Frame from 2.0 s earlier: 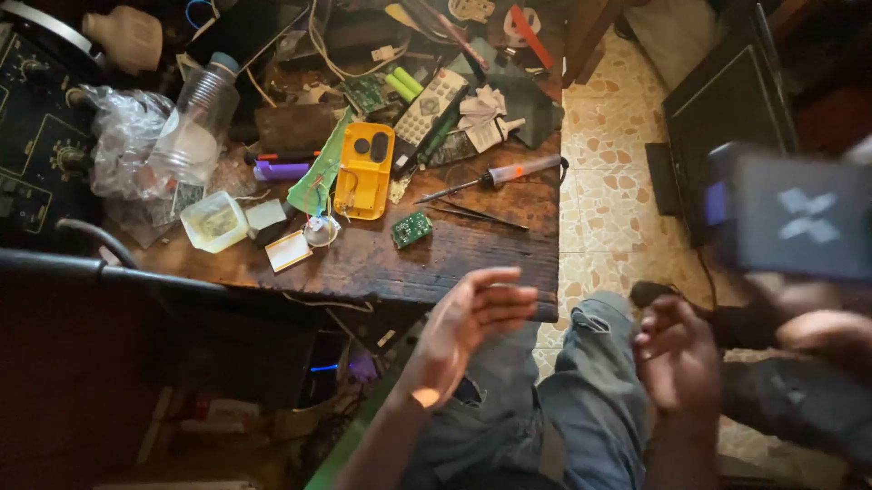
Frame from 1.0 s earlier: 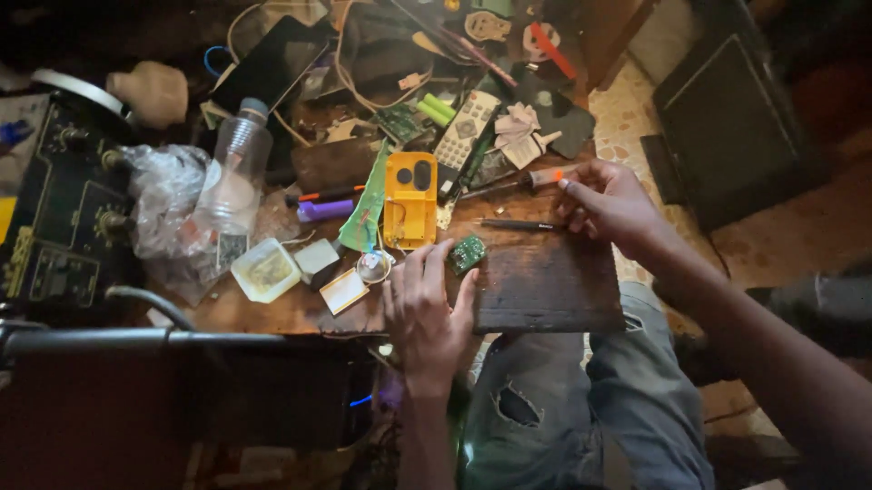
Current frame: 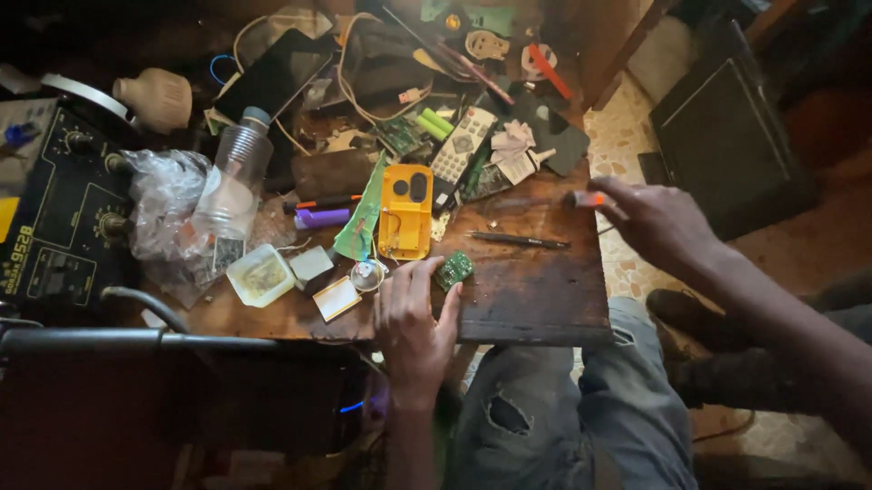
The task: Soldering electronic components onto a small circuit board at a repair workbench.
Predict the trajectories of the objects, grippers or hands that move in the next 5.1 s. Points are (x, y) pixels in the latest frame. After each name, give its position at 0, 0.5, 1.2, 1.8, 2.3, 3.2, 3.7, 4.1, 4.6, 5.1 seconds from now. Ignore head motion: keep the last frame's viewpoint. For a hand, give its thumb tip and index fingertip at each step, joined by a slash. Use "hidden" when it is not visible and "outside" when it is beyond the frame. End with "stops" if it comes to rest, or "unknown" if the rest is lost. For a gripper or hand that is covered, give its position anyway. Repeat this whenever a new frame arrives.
soldering iron with translucent handle: (576, 200) (646, 168) (650, 207) (575, 262) (566, 266) (564, 269) (569, 274) (564, 268) (559, 271) (558, 271)
left hand: (457, 287)/(441, 261) (460, 289)/(447, 262) (463, 302)/(447, 279) (454, 288)/(441, 258) (449, 281)/(442, 253) (439, 282)/(450, 251) (433, 287)/(451, 251) (446, 285)/(449, 247) (453, 281)/(444, 247) (455, 280)/(443, 250)
right hand: (598, 211)/(593, 188) (671, 161)/(660, 152) (677, 217)/(681, 201) (599, 272)/(599, 264) (578, 278)/(581, 274) (573, 281)/(575, 277) (577, 287)/(582, 283) (573, 283)/(576, 276) (568, 286)/(574, 274) (564, 288)/(573, 275)

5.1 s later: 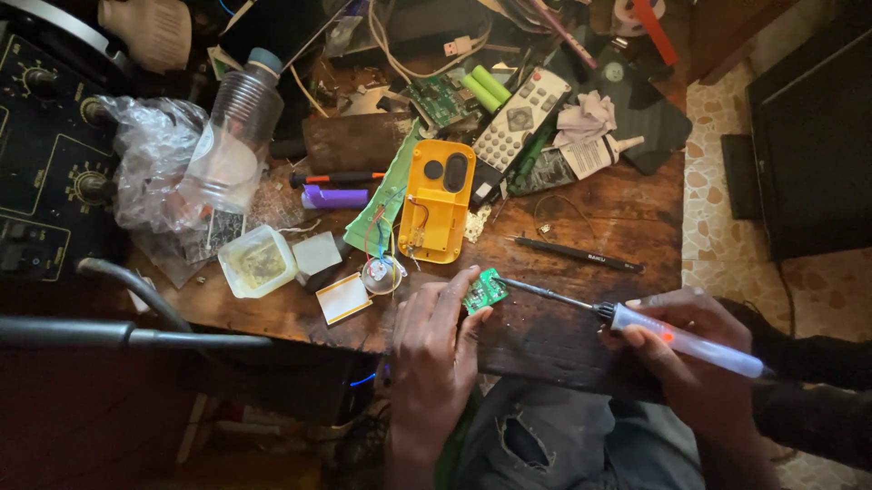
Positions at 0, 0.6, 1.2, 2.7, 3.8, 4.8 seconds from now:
left hand: (488, 310)/(477, 268) (486, 309)/(478, 268) (487, 309)/(478, 268) (466, 310)/(492, 277) (485, 309)/(482, 269) (485, 307)/(479, 266)

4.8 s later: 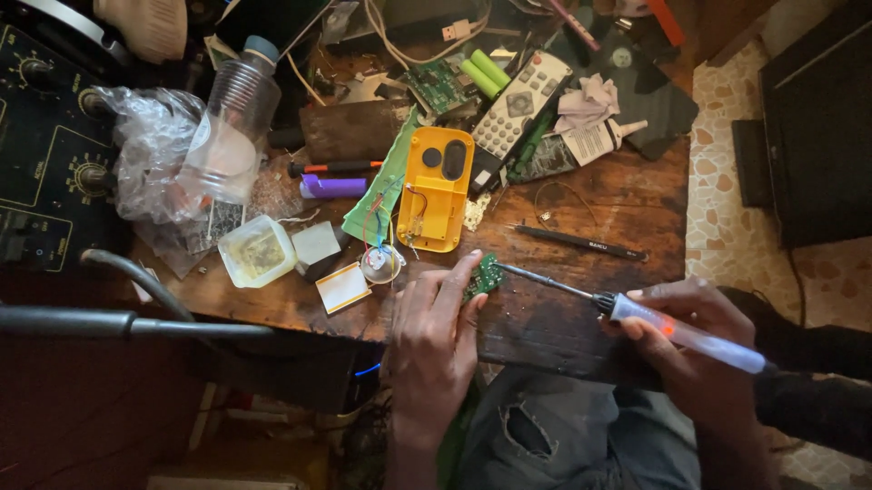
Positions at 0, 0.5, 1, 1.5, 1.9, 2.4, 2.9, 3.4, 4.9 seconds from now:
left hand: (484, 295)/(478, 254) (483, 296)/(479, 253) (463, 293)/(489, 263) (467, 296)/(491, 264) (457, 295)/(490, 264) (457, 297)/(489, 262) (459, 299)/(486, 261) (480, 301)/(476, 256) (487, 300)/(482, 258)

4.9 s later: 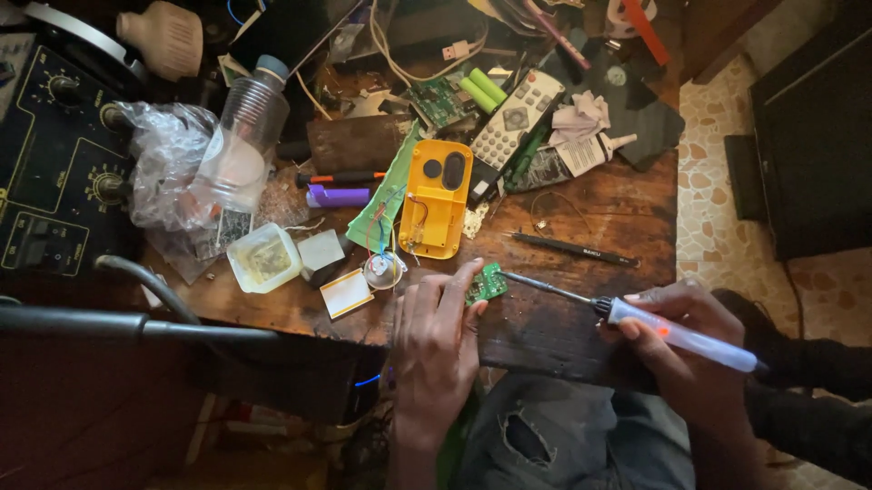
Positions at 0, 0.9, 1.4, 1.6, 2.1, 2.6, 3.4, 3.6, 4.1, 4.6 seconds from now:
soldering iron with translucent handle: (625, 313) (620, 316) (647, 310) (664, 299) (646, 275) (640, 277) (640, 281) stops
left hand: (484, 301)/(480, 260) (485, 300)/(483, 260) (476, 304)/(492, 265) (467, 306)/(492, 263) (466, 302)/(485, 263) (472, 304)/(484, 261) (479, 302)/(484, 260) (482, 303)/(483, 262) (491, 310)/(477, 266) (482, 309)/(478, 268)
right hand: (626, 325)/(637, 308) (620, 328)/(634, 310) (642, 321)/(645, 299) (665, 299)/(666, 293) (644, 263)/(651, 274) (633, 271)/(640, 271) (632, 276)/(636, 273) (626, 276)/(631, 271) (631, 275)/(639, 274) (632, 279)/(637, 279)

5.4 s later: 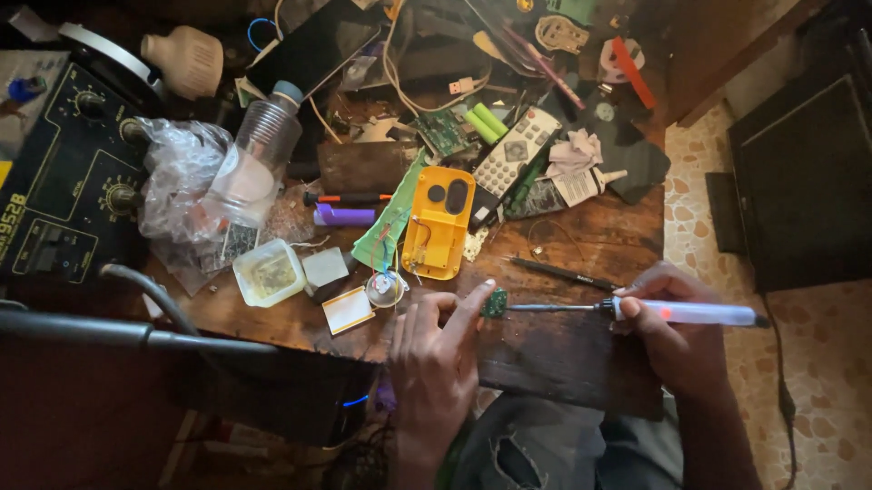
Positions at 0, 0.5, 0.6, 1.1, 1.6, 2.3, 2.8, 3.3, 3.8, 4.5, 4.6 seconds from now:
left hand: (475, 318)/(488, 282) (483, 317)/(488, 281) (482, 319)/(489, 279) (487, 319)/(477, 278) (485, 318)/(484, 280) (476, 319)/(491, 281) (455, 318)/(500, 288) (460, 322)/(496, 287) (458, 324)/(495, 287) (473, 321)/(495, 285) (470, 322)/(495, 286)

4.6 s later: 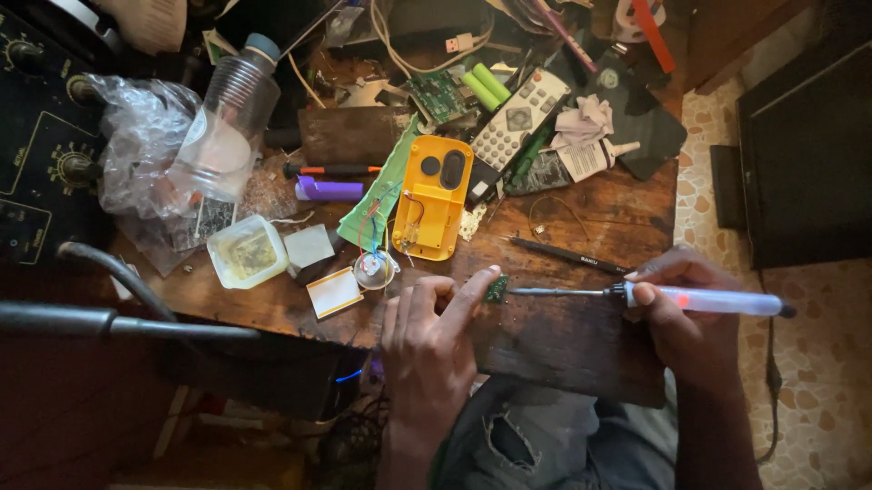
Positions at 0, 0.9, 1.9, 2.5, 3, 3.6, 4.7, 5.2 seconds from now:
soldering iron with translucent handle: (640, 295) (637, 293) (636, 290) (674, 294) (761, 269) (668, 311) (635, 288) (635, 289)
left hand: (465, 307)/(493, 269) (463, 305)/(493, 268) (456, 305)/(495, 271) (467, 310)/(492, 274) (473, 310)/(494, 275) (464, 309)/(479, 263) stops
right hand: (637, 287)/(638, 285) (634, 285)/(634, 284) (632, 281)/(633, 285) (701, 289)/(690, 285) (765, 259)/(762, 266) (665, 310)/(671, 304) (626, 281)/(635, 285) (624, 284)/(637, 282)

